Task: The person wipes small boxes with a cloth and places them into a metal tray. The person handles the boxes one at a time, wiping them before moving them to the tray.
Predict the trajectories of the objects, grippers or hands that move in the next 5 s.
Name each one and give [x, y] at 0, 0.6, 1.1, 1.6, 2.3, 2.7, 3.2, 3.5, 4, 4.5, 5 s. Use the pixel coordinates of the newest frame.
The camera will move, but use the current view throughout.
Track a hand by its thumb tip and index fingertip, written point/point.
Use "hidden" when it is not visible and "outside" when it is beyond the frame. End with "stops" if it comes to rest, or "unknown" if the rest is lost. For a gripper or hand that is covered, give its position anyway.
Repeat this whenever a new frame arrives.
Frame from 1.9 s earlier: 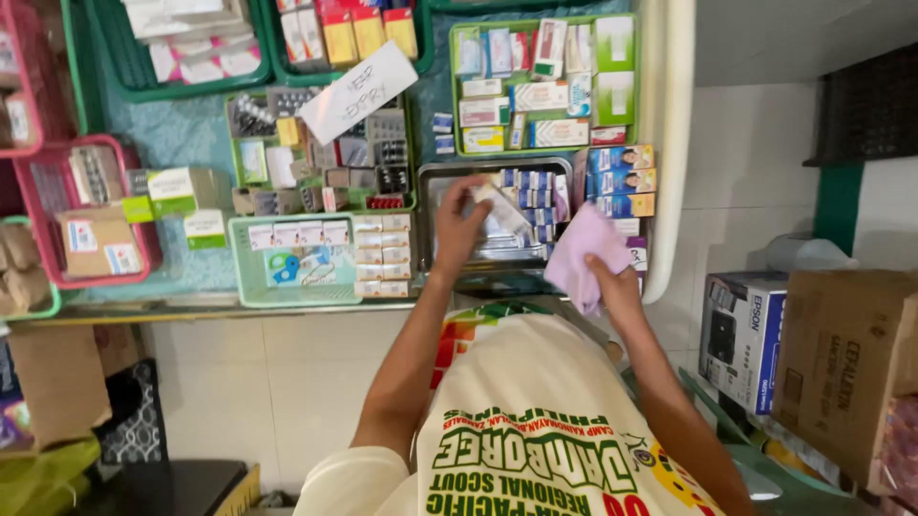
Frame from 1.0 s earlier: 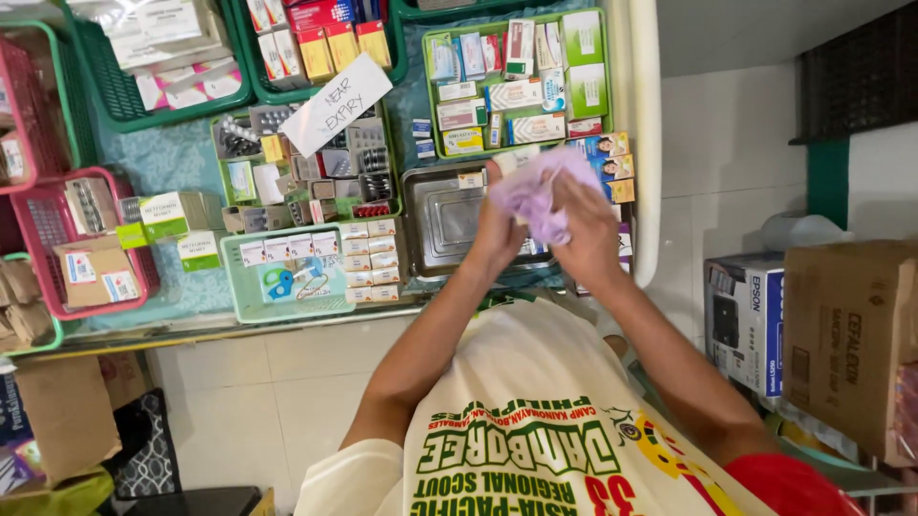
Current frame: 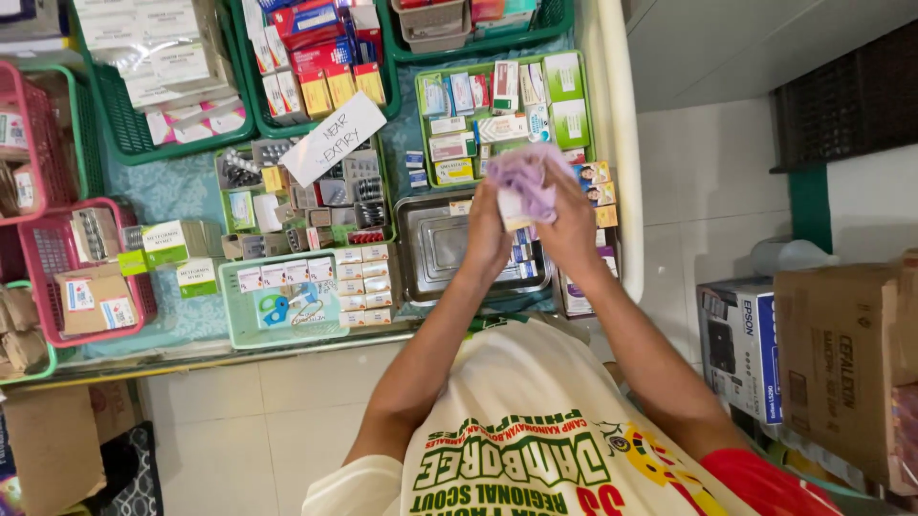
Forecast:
lilac cleaning cloth: [528, 181] [521, 201] [522, 177] [494, 191] [545, 207] [519, 219] [520, 256] [518, 253] [557, 259] [579, 268] [589, 188]
white and yellow medicine box: [512, 206] [473, 184] [498, 202] [506, 213] [516, 228] [486, 230] [342, 255] [345, 249] [344, 263] stops
white and yellow medicine box: [459, 208] [459, 208] [459, 208] [459, 208] [459, 208] [459, 208] [459, 208] [459, 208] [459, 208] [465, 195] [522, 158]
left hand: [490, 181]/[506, 173] [451, 176]/[451, 164] [500, 187]/[490, 174] [486, 200]/[495, 179] [498, 215]/[497, 191] [512, 246]/[473, 205] [359, 265]/[330, 237] [360, 266]/[335, 237] [455, 217]/[455, 195] [461, 210]/[461, 196] [497, 133]/[508, 110]
right hand: [537, 196]/[529, 181] [506, 221]/[518, 239] [509, 194]/[512, 198] [495, 212]/[500, 184] [533, 226]/[533, 222] [505, 231]/[509, 216] [510, 251]/[526, 243] [510, 250]/[526, 243] [561, 258]/[569, 249] [578, 266]/[595, 258] [580, 194]/[601, 180]

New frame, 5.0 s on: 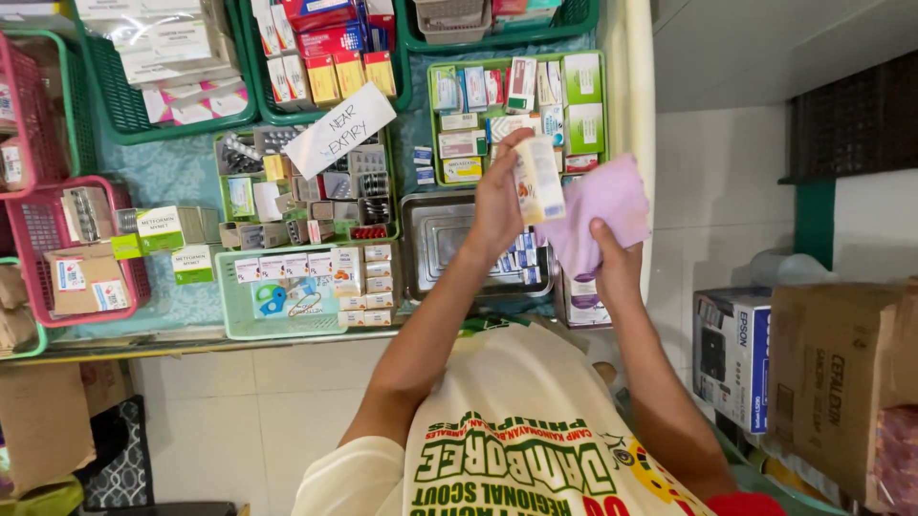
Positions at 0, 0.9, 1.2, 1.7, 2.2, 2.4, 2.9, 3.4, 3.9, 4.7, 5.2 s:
lilac cleaning cloth: [602, 212] [521, 252] [528, 170] [519, 191] [514, 215] [542, 188] [515, 190] [529, 207] [543, 224] [495, 257] [476, 277]
white and yellow medicine box: [538, 181] [530, 199] [520, 213] [515, 215] [511, 216] [510, 216] [518, 238] [512, 225] [511, 198] [448, 271] [386, 297]
left hand: [514, 153]/[526, 129] [525, 202]/[532, 173] [521, 187]/[519, 159] [496, 183]/[506, 173] [496, 185]/[523, 179] [482, 191]/[512, 187] [518, 210]/[523, 191] [500, 194]/[519, 185] [536, 216]/[502, 170] [472, 293]/[439, 255] [369, 282]/[362, 273]
right hand: [593, 218]/[615, 203] [511, 279]/[505, 248] [541, 197]/[545, 152] [529, 210]/[520, 180] [506, 234]/[513, 207] [536, 203]/[538, 181] [516, 207]/[523, 177] [526, 217]/[530, 197] [532, 222]/[535, 214] [489, 258]/[494, 253] [468, 279]/[476, 273]

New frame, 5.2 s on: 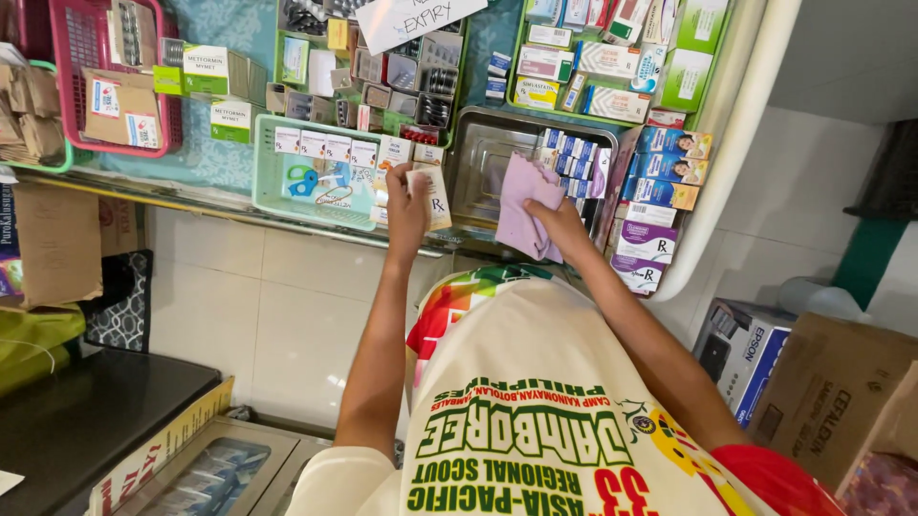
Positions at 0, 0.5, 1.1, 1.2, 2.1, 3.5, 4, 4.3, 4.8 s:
lilac cleaning cloth: [526, 206] [563, 226] [564, 226] [568, 225] [566, 229] [576, 233] [578, 242] [591, 250] [612, 244]
white and yellow medicine box: [430, 198] [445, 165] [427, 172] stops
left hand: [420, 175]/[414, 165] [455, 166]/[442, 144] [409, 156]/[394, 140] [347, 199]/[334, 188] [370, 210]/[405, 217] [445, 196]/[391, 166] [485, 177]/[480, 164] [558, 173]/[538, 162] [547, 158]/[531, 160]
right hand: [519, 204]/[527, 203] [554, 222]/[561, 228] [555, 225]/[563, 230] [559, 223]/[567, 229] [556, 228]/[566, 232] [570, 236]/[577, 237] [573, 243]/[582, 246] [586, 248]/[596, 251] [609, 244]/[616, 245]

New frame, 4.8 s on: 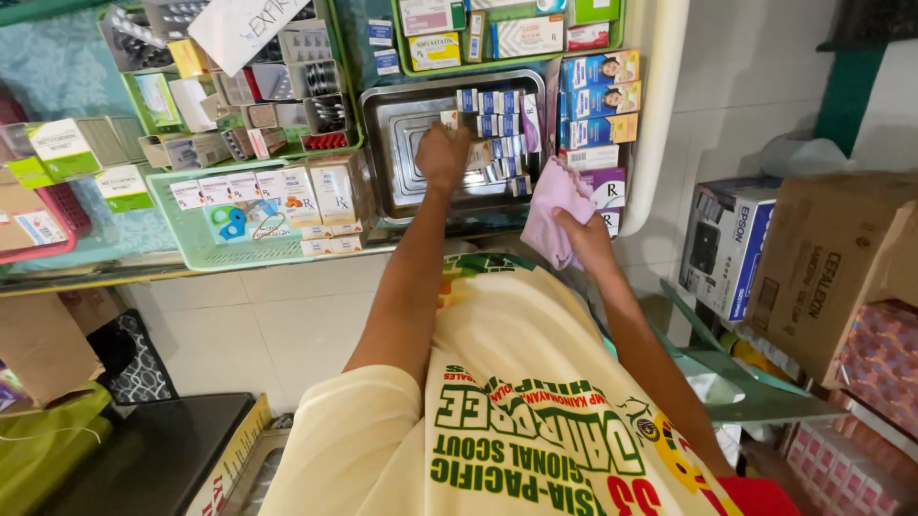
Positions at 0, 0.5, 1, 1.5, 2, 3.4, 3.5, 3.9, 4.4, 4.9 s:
lilac cleaning cloth: [556, 211] [561, 156] [553, 181] [591, 54] [577, 44] [492, 155] [501, 176] [569, 77] [568, 116] [528, 194]
white and yellow medicine box: [452, 123] [499, 143] [547, 100] [538, 124] [535, 139] [462, 81] [479, 87] [501, 110] [514, 179] [474, 179]
left hand: [462, 133]/[448, 137] [471, 145]/[479, 119] [526, 122]/[546, 74] [514, 112]/[532, 87] [511, 124]/[524, 98] [427, 100]/[471, 99] [444, 100]/[476, 92] [468, 93]/[491, 56] [534, 187]/[523, 127] [440, 178]/[452, 136]
right hand: [552, 215]/[562, 208] [562, 151]/[567, 139] [517, 209]/[531, 186] [559, 99]/[585, 56] [556, 85]/[557, 80] [504, 169]/[490, 140] [488, 200]/[478, 171] [550, 98]/[539, 112] [537, 147]/[542, 137] [491, 211]/[508, 161]

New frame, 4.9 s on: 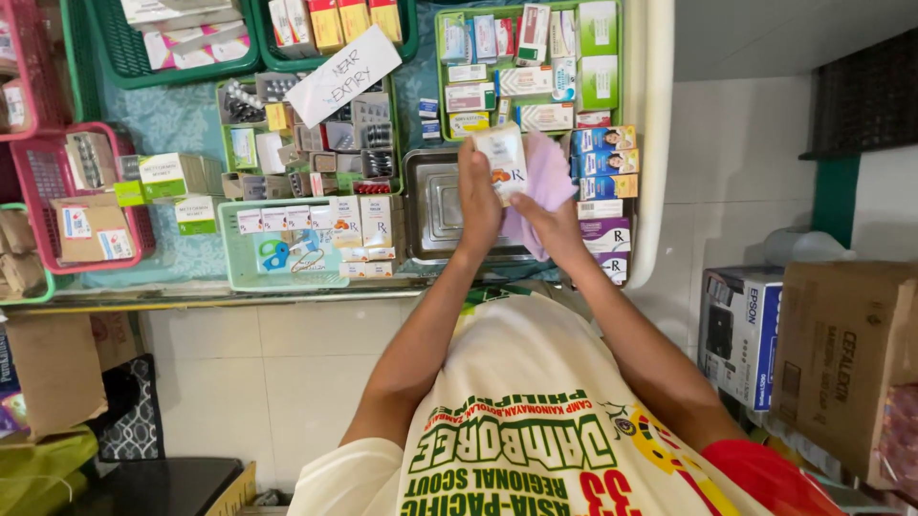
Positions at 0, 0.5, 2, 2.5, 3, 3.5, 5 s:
lilac cleaning cloth: [544, 186] [493, 234] [513, 245] [522, 238] [581, 233] [590, 253] [542, 103]
white and yellow medicine box: [502, 162] [398, 225] [370, 261] stops
left hand: [476, 158]/[487, 135] [399, 229]/[374, 207] [363, 260]/[366, 277] [354, 267]/[351, 285] [486, 214]/[486, 187] [502, 216]/[497, 191] [538, 76]/[539, 65]
right hand: [513, 196]/[529, 161] [477, 250]/[494, 235] [496, 253]/[514, 241] [508, 240]/[523, 226] [594, 220]/[594, 223] [602, 246]/[602, 249] [552, 137]/[542, 90]

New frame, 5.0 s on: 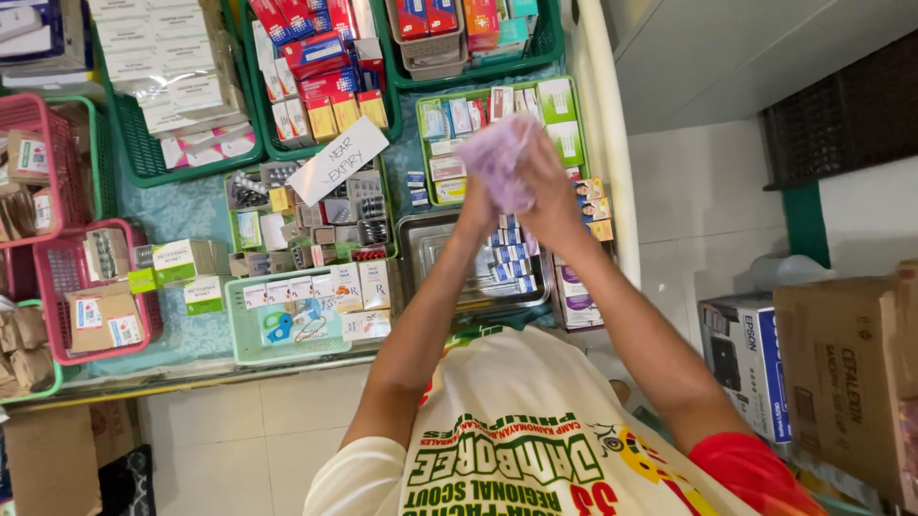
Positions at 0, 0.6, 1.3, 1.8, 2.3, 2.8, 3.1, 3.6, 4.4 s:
lilac cleaning cloth: [502, 161] [502, 179] [519, 162] [480, 202] [493, 221] [526, 158] [518, 235] [521, 271] [530, 277]
white and yellow medicine box: hidden hidden [500, 200] [484, 182] [470, 167] [499, 219] [483, 211] [394, 276] [353, 276]
left hand: [499, 140]/[500, 131] [482, 156]/[490, 139] [488, 167]/[494, 153] [470, 166]/[499, 163] [442, 175]/[483, 168] [486, 207]/[488, 178] [503, 220]/[479, 196] [407, 292]/[393, 257] [369, 290]/[364, 253]
right hand: [516, 187]/[500, 150] [512, 202]/[504, 184] [519, 180]/[508, 155] [490, 232]/[468, 196] [501, 234]/[493, 216] [515, 185]/[516, 179] [496, 221]/[507, 217] [516, 257]/[524, 256] [523, 263]/[535, 262]

